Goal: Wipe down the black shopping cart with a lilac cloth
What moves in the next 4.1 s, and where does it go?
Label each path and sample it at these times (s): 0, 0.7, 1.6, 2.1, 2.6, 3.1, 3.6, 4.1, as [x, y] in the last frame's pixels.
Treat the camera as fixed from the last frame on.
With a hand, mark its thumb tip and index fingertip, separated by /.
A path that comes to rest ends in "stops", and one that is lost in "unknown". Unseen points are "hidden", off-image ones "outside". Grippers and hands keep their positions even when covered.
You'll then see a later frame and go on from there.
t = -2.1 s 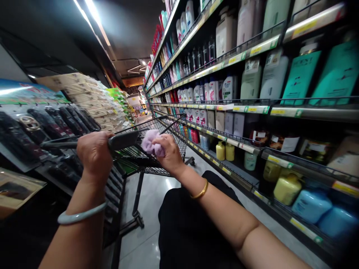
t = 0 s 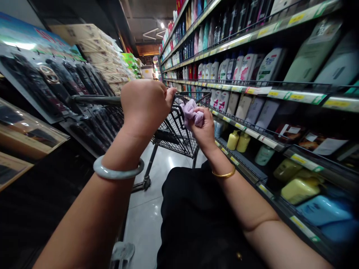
black wire shopping cart: [167, 126] [170, 122] [180, 110] [176, 111] [173, 115] [171, 117] [171, 120] hidden
lilac cloth: [192, 114] [186, 116] [173, 118] [154, 118] [151, 126] [154, 131] [164, 140] [162, 148]
left hand: [174, 88]/[162, 100] [161, 89]/[151, 96] [146, 89]/[139, 96] [131, 92]/[128, 94] [111, 96]/[110, 100] [124, 94]/[121, 99] [152, 117]/[138, 121] unknown
right hand: [188, 118]/[193, 113] [183, 120]/[185, 115] [170, 125]/[170, 118] [160, 122]/[154, 117] [156, 130]/[151, 127] [155, 135]/[151, 132] [163, 144]/[160, 141] [165, 152]/[161, 147]

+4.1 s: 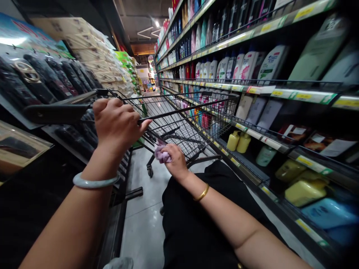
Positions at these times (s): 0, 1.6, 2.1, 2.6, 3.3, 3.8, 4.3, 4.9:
black wire shopping cart: hidden hidden hidden [181, 122] [168, 116] [172, 116] [172, 119] [179, 115]
lilac cloth: [162, 153] [176, 169] [187, 156] [181, 151] [182, 128] [208, 111] stops
right hand: [165, 158]/[160, 153] [180, 171]/[177, 167] [191, 158]/[191, 155] [182, 156]/[182, 151] [180, 124]/[181, 118] [209, 108]/[209, 105] [213, 108]/[213, 103] [209, 109]/[209, 104]

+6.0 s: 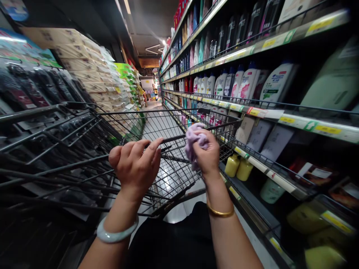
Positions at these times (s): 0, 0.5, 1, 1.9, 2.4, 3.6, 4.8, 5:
black wire shopping cart: [140, 153] [140, 151] [135, 152] [133, 149] [143, 142] [149, 135] [155, 138] [154, 138]
lilac cloth: [194, 141] [177, 149] [174, 157] [170, 161] [175, 148] [190, 147] [201, 145] [191, 144]
left hand: [158, 148]/[160, 138] [154, 146]/[155, 137] [149, 147]/[150, 139] [146, 142]/[148, 137] [143, 135]/[145, 138] [176, 132]/[176, 127] stops
right hand: [195, 141]/[194, 135] [180, 147]/[176, 143] [177, 150]/[173, 147] [171, 153]/[168, 150] [175, 148]/[172, 144] [190, 144]/[187, 140] [202, 142]/[202, 139] [191, 146]/[189, 143]

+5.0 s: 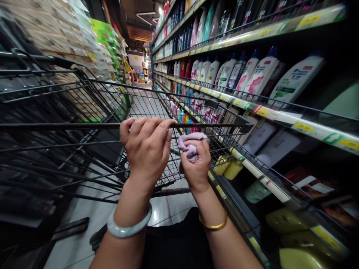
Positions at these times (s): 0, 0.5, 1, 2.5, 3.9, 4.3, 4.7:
lilac cloth: [190, 146] [180, 151] [198, 148] [218, 145] [179, 160] [179, 156] [175, 156]
left hand: [172, 131]/[174, 121] [168, 128]/[171, 127] [163, 130]/[166, 130] [161, 131]/[162, 133] stops
right hand: [189, 148]/[187, 145] [183, 150]/[180, 146] [202, 142]/[201, 138] [223, 140]/[222, 136] [185, 151]/[183, 148] [180, 155]/[178, 150] [174, 161]/[173, 155]

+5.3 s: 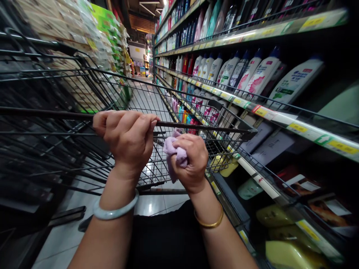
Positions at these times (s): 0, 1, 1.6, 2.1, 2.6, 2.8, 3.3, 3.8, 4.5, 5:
black wire shopping cart: [135, 129] [128, 129] [131, 130] [133, 130] [134, 129] [135, 129] [140, 130] [142, 126] [141, 124] [145, 121]
lilac cloth: [174, 152] [153, 153] [165, 153] [172, 149] [174, 145] [202, 141] [204, 143] [192, 142] [199, 141] [179, 148]
left hand: [154, 123]/[156, 124] [141, 120]/[148, 125] [142, 119]/[146, 123] [141, 119]/[145, 123] [143, 119]/[146, 123] [153, 118]/[157, 121] [174, 124]/[182, 124] [164, 117]/[167, 120] [175, 123]/[184, 119] [175, 122]/[177, 119]
right hand: [170, 153]/[168, 147] [152, 158]/[149, 155] [159, 154]/[156, 150] [171, 148]/[167, 147] [178, 146]/[174, 145] [200, 140]/[198, 139] [204, 140]/[203, 139] [195, 145]/[191, 142] [198, 143]/[195, 141] [181, 150]/[177, 145]

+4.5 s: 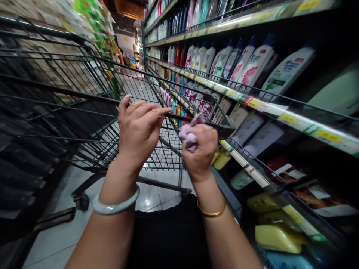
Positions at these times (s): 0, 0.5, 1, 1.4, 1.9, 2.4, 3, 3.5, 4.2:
black wire shopping cart: [123, 116] [128, 112] [127, 111] [127, 109] [122, 108] [118, 110] [117, 110] [123, 110] [121, 110]
lilac cloth: [190, 134] [169, 142] [178, 137] [158, 146] [150, 154] [165, 154] [188, 153] [192, 143] [178, 151]
left hand: [163, 115]/[173, 110] [163, 114]/[166, 111] [173, 118]/[182, 115] [161, 113]/[165, 116] [158, 113]/[166, 117] [174, 124]/[178, 119] [169, 118]/[163, 127] [182, 129]/[180, 129] [168, 138]/[163, 147]
right hand: [189, 137]/[186, 134] [171, 144]/[167, 139] [179, 140]/[175, 136] [159, 150]/[156, 146] [148, 156]/[150, 157] [148, 157]/[150, 152] [197, 142]/[196, 139] [199, 135]/[200, 131] [182, 139]/[183, 136]

